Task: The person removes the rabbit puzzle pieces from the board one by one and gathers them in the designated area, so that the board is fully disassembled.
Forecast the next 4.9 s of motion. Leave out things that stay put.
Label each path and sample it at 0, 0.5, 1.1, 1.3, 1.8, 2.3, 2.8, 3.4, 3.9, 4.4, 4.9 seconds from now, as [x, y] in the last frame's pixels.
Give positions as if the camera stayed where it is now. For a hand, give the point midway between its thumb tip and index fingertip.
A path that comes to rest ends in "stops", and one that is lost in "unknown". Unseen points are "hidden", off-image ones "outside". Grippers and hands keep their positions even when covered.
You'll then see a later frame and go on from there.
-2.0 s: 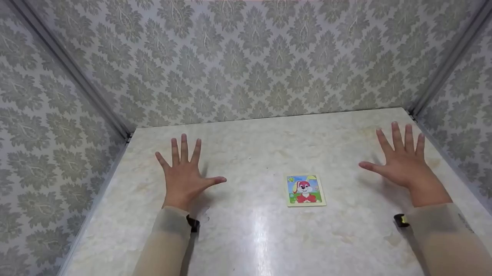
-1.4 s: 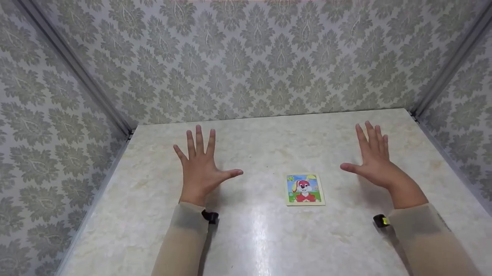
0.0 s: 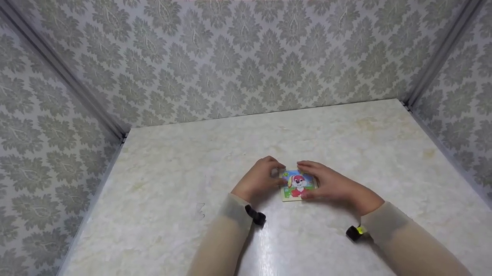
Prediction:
blue puzzle piece with green-yellow emblem: [286, 175] [286, 175] [285, 175] [285, 175] [286, 175] [286, 174] [286, 173] [276, 169] [243, 169] [227, 168] [227, 168]
left hand: [282, 174] [282, 177] [283, 177] [283, 177] [283, 176] [284, 174] [282, 172] [269, 169] [237, 168] [221, 168] [227, 162]

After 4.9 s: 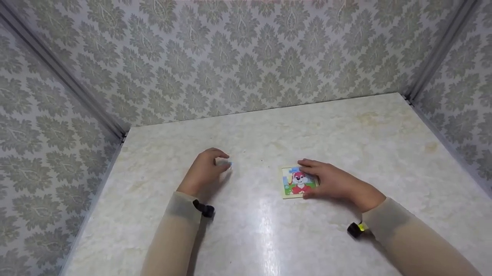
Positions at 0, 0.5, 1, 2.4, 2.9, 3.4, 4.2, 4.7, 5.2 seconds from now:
left hand: [227, 160] [270, 160] [287, 168] [289, 174] [289, 173] [290, 173] [289, 172] [288, 170] [282, 169]

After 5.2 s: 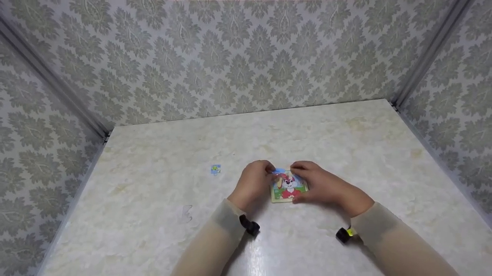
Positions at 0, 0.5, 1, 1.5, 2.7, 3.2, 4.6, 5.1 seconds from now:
blue puzzle piece with red patch: [281, 173] [248, 165] [239, 163] stops
left hand: [272, 173] [242, 165] [232, 165] [232, 164] [269, 166] [288, 176] stops

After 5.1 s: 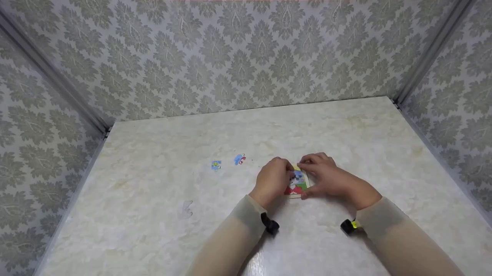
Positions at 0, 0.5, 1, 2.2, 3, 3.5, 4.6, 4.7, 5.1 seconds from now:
blue puzzle piece with yellow corner: [298, 172] [270, 159] [258, 158] stops
blue puzzle piece with rabbit ear: [279, 181] [279, 181] [279, 181] [279, 181] [280, 179] [279, 179] [274, 176] [270, 177] [243, 177]
left hand: [288, 171] [263, 160] [252, 159] [274, 174] [278, 179] [278, 179] [274, 178] [270, 178] [239, 179]

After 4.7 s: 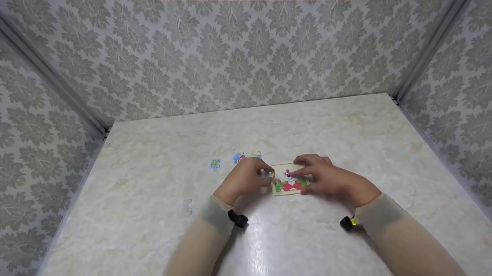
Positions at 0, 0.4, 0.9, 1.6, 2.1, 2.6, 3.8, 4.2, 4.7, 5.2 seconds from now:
blue puzzle piece with rabbit ear: [269, 175] [241, 175] [218, 178] [215, 183] hidden hidden [214, 183] stops
left hand: [269, 176] [238, 177] [213, 180] [211, 183] [223, 175] [264, 169] [286, 178] [286, 177] stops

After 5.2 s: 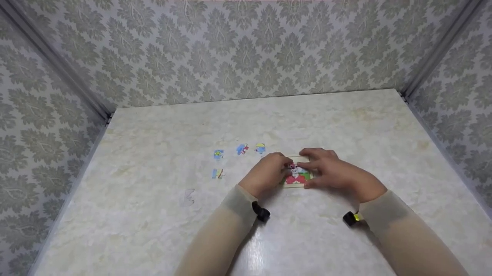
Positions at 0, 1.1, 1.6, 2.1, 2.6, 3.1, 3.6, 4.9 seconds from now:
rabbit face puzzle piece: [294, 169] [293, 168] [270, 167] [249, 168] [242, 170] stops
left hand: [288, 168] [287, 165] [265, 165] [244, 166] [237, 169] [236, 169] [235, 166] [294, 167]
right hand: [295, 172] [296, 167] [298, 162] [297, 162] [296, 163] [296, 163] [294, 170] [295, 169]

